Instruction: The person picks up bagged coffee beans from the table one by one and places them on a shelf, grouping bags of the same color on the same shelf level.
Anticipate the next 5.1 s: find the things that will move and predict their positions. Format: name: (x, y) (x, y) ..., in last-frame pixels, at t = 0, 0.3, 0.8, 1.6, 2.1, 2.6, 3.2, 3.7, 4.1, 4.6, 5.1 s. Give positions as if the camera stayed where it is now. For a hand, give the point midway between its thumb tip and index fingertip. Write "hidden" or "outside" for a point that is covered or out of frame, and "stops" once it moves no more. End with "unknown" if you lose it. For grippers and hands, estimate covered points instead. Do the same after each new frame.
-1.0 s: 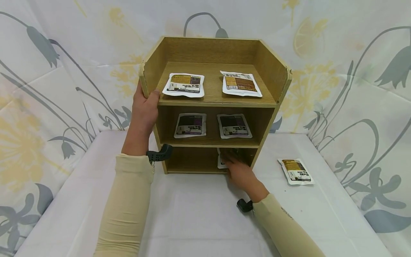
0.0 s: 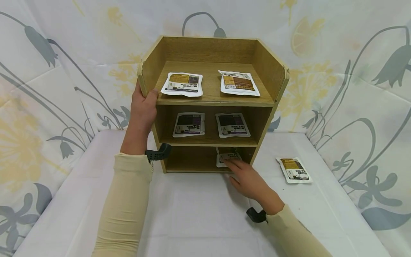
white and yellow coffee bag: (294, 170) (294, 170) (294, 170) (294, 170) (294, 170) (293, 171) (291, 167) (287, 165) (284, 165) (278, 167) (273, 170)
right hand: (228, 169) (235, 173) (249, 176) (273, 175) (285, 177) (290, 174) (290, 169) (288, 166) (284, 165) (281, 167) (275, 170)

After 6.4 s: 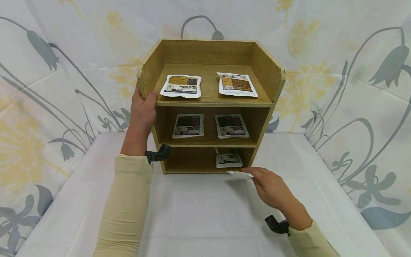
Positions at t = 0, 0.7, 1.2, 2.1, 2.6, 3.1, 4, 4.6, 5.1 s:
white and yellow coffee bag: (242, 173) (229, 173) (219, 172) (204, 168) (198, 168) (197, 164) (190, 159) stops
right hand: (249, 173) (235, 174) (225, 172) (209, 168) (201, 169) (195, 169) (185, 164) stops

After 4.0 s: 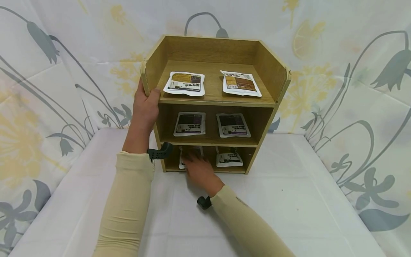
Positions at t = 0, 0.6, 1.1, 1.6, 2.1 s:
right hand: (185, 162) (184, 160) (186, 162) (193, 166) (210, 169)

